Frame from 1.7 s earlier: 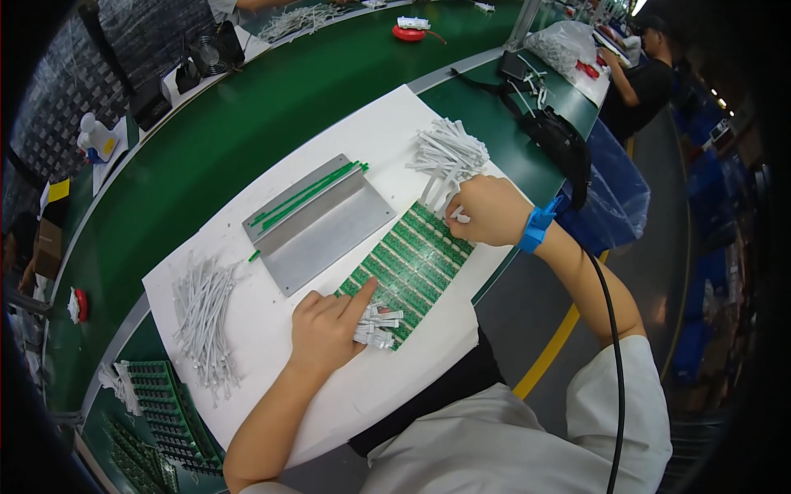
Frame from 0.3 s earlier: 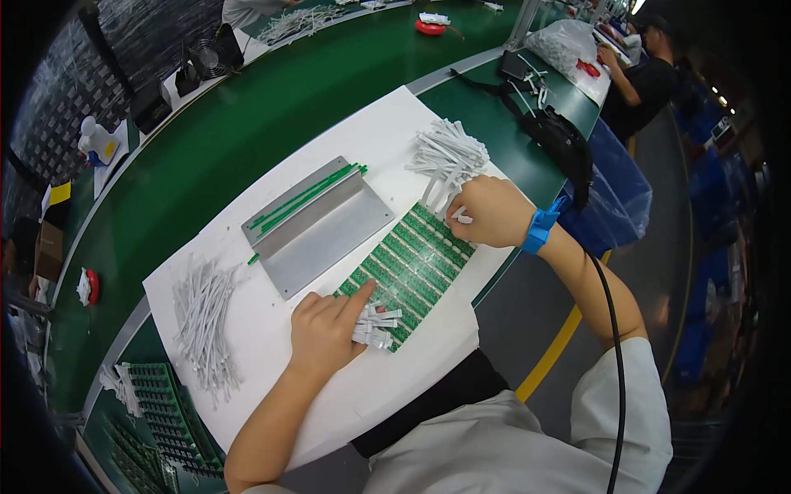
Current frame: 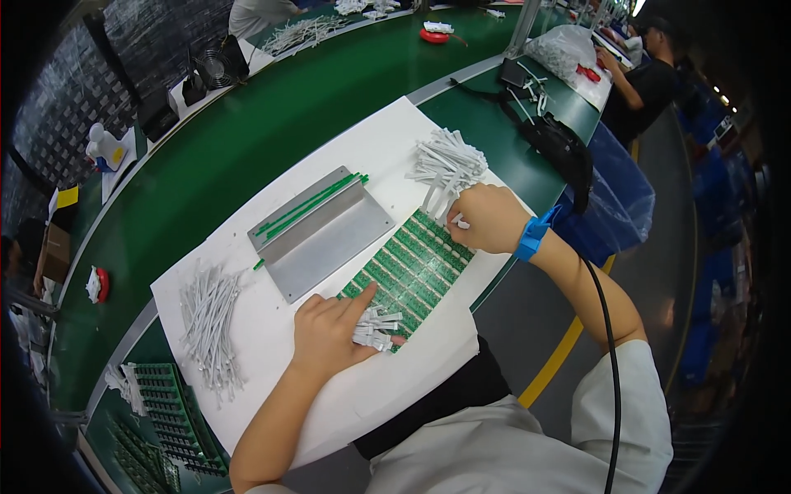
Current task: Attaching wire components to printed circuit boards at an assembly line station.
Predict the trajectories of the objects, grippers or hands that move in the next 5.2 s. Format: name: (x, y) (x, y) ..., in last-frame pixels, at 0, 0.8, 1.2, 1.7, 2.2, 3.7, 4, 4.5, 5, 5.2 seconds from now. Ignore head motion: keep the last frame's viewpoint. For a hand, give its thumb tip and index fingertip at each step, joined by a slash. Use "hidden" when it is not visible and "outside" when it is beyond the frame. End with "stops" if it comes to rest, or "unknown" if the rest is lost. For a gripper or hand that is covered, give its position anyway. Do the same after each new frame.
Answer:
short white ribbon cable: (460, 222) (457, 217) (462, 212) (459, 210) stops
left hand: (390, 337)/(374, 284) (398, 359)/(375, 288) (398, 356)/(372, 287) (397, 356)/(369, 285) (393, 352)/(367, 283) stops
right hand: (461, 228)/(459, 225) (459, 227)/(460, 220) (458, 225)/(459, 221) (450, 225)/(454, 219) (452, 220)/(451, 216) (460, 264)/(473, 256) (458, 260)/(470, 232) (453, 273)/(459, 247) (451, 273)/(463, 247) (454, 259)/(465, 238)

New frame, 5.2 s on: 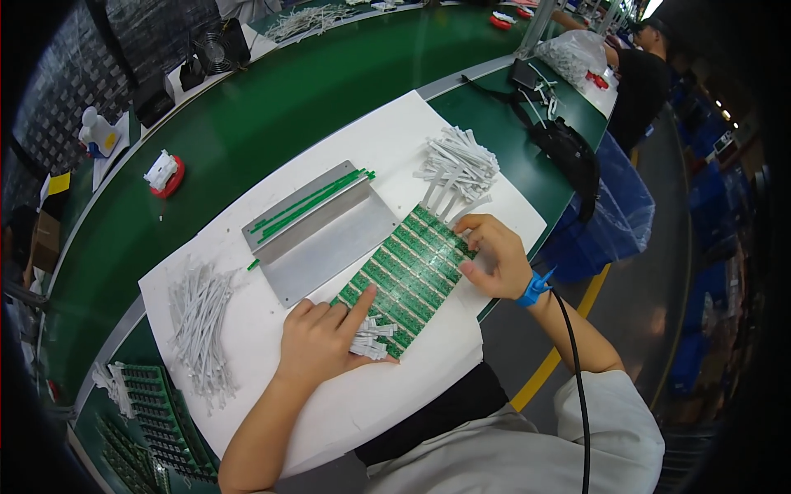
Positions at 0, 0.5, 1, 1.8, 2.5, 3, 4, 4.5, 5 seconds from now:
bundle of short white cables: (372, 338) (372, 335) (372, 335) (312, 305) (324, 319) (294, 317) (290, 292) (299, 296) (309, 300)
short white ribbon cable: hidden hidden hidden hidden (351, 321) (415, 282) (481, 222) stops
left hand: (392, 360)/(369, 288) (390, 358)/(370, 286) (389, 359)/(371, 287) (342, 304)/(339, 306) (343, 306)/(361, 326) (318, 299)/(315, 298) (326, 291)/(314, 273) (332, 295)/(319, 276) (335, 300)/(321, 278)
right hand: (461, 265)/(474, 244) (466, 212)/(455, 209) (461, 220)/(454, 218) (443, 289)/(438, 274) (360, 322)/(353, 313) (413, 267)/(410, 259) (475, 230)/(471, 227) stops

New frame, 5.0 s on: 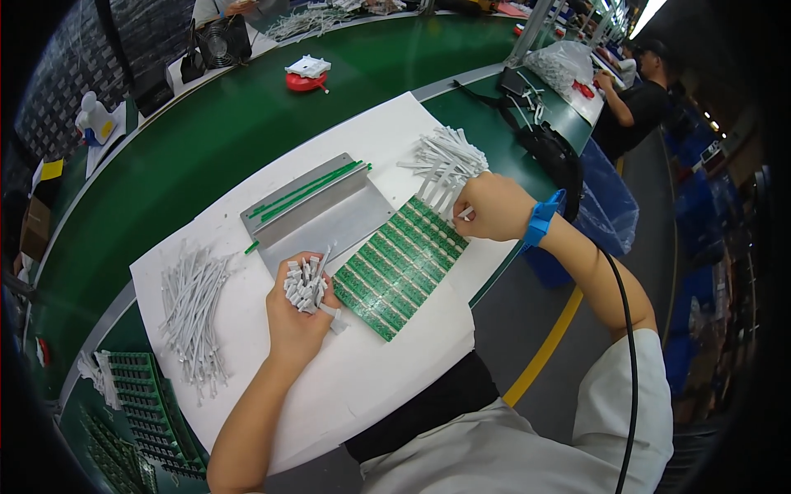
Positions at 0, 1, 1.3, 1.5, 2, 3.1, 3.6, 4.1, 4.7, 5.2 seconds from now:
bundle of short white cables: (307, 285) (369, 335) (366, 336) (342, 323) (335, 307) (314, 322) (359, 337) (362, 339) (365, 342) (367, 343)
short white ribbon cable: hidden hidden hidden hidden (384, 293) (479, 226) (474, 219) stops
left hand: (332, 286)/(319, 263) (354, 333)/(375, 299) (352, 335)/(374, 298) (353, 314)/(350, 286) (368, 302)/(369, 301) (334, 309)/(328, 297) (351, 336)/(366, 312) (353, 340)/(370, 313) (377, 342)/(377, 312) (378, 336)/(376, 311)
right hand: (463, 224)/(463, 218) (459, 224)/(457, 217) (458, 223)/(457, 216) (462, 219)/(462, 208) (388, 305)/(385, 283) (480, 217)/(465, 237) (467, 225)/(471, 223) stops

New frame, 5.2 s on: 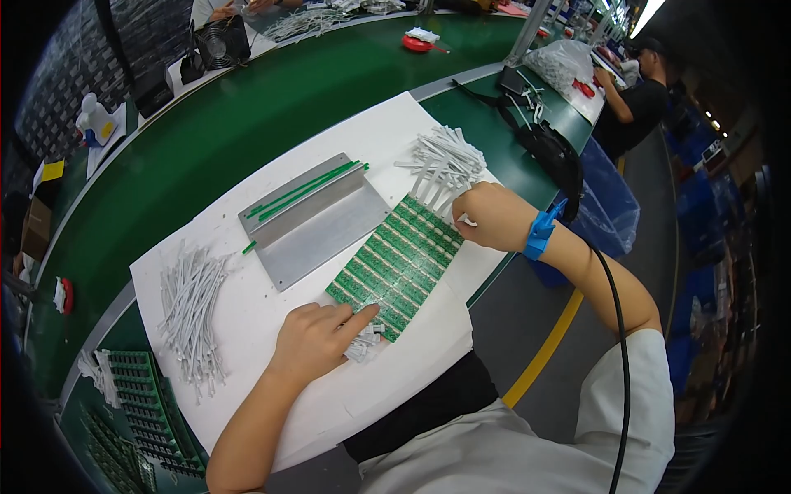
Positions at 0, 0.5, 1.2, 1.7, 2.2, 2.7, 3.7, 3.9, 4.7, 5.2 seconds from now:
bundle of short white cables: (363, 343) (363, 343) (360, 344) (356, 335) (342, 323) (335, 337) (358, 344) (357, 344) (357, 346) (333, 330)
short white ribbon cable: hidden hidden hidden hidden (376, 317) (459, 249) (475, 221) stops
left hand: (374, 336)/(372, 312) (370, 337)/(372, 312) (361, 337)/(372, 311) (362, 332)/(364, 307) (366, 323)/(369, 320) (338, 325)/(332, 308) (361, 342)/(368, 309) (355, 339)/(371, 309) (355, 339)/(370, 309) (353, 332)/(346, 303)
right hand: (465, 225)/(464, 222) (465, 228)/(466, 225) (459, 226)/(455, 220) (462, 224)/(462, 218) (387, 329)/(385, 305) (452, 247)/(445, 251) (470, 233)/(471, 225) (470, 233)/(470, 224) (471, 233)/(468, 228) (472, 226)/(474, 215)

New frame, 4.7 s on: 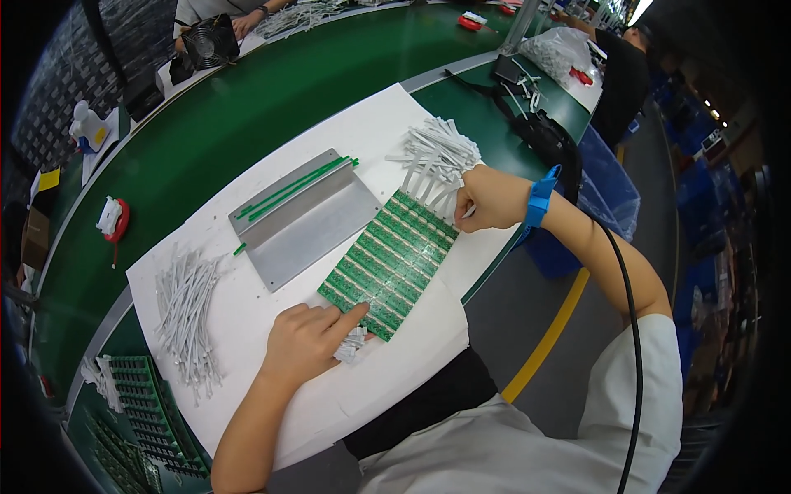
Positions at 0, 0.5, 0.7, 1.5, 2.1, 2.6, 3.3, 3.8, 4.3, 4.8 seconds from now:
bundle of short white cables: (351, 345) (324, 330) (297, 306) (307, 309) (262, 296) (348, 332) (349, 332) (363, 327) (362, 336) (363, 336)
short white ribbon cable: hidden hidden hidden (328, 307) (405, 271) (416, 191) (537, 174) (415, 206) (406, 185) (409, 184)
left hand: (348, 338)/(363, 308) (346, 331)/(336, 303) (325, 303)/(323, 302) (321, 293)/(342, 305) (279, 278)/(290, 292) (335, 333)/(353, 301) (355, 331)/(361, 293) (344, 326)/(376, 292) (345, 335)/(375, 295) (345, 324)/(374, 296)
right hand: (466, 227)/(463, 222) (466, 220)/(468, 209) (474, 228)/(485, 205) (335, 309)/(340, 297) (407, 229)/(397, 228) (408, 197)/(411, 192) (541, 176)/(538, 174) (414, 209)/(417, 200) (405, 195)/(411, 187) (408, 195)/(414, 185)

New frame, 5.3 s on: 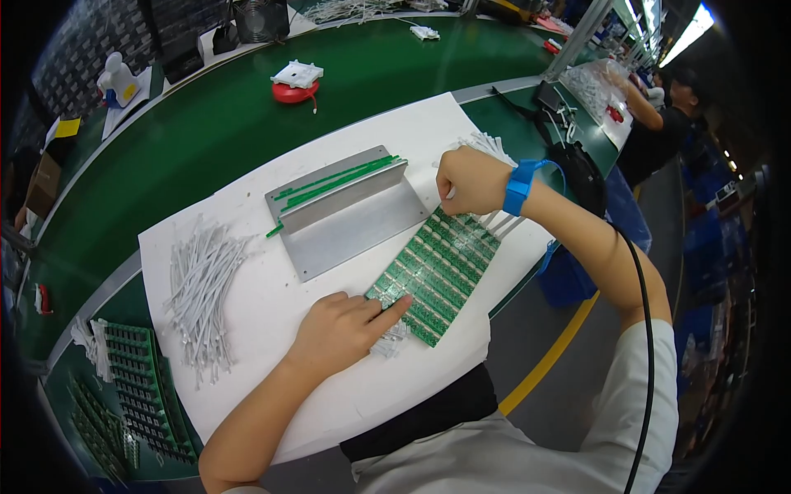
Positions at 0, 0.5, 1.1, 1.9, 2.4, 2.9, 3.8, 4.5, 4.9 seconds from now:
bundle of short white cables: (389, 340) (376, 327) (343, 302) (348, 321) (380, 336) (387, 340) stops
short white ribbon cable: hidden hidden (366, 314) (455, 208) (471, 210) (519, 211) (462, 202) stops
left hand: (372, 326)/(407, 298) (379, 324)/(390, 288) (344, 291)/(383, 306) (366, 312)/(348, 304) (370, 336)/(384, 312) (363, 336)/(401, 299) (365, 337)/(402, 299) (376, 340)/(403, 300) (380, 340)/(404, 300)
right hand: (449, 207)/(453, 199) (445, 204)/(445, 192) (375, 326)/(375, 303) (458, 200)/(452, 208) (463, 216)/(462, 211) (510, 220)/(510, 213) (462, 212)/(460, 207) stops

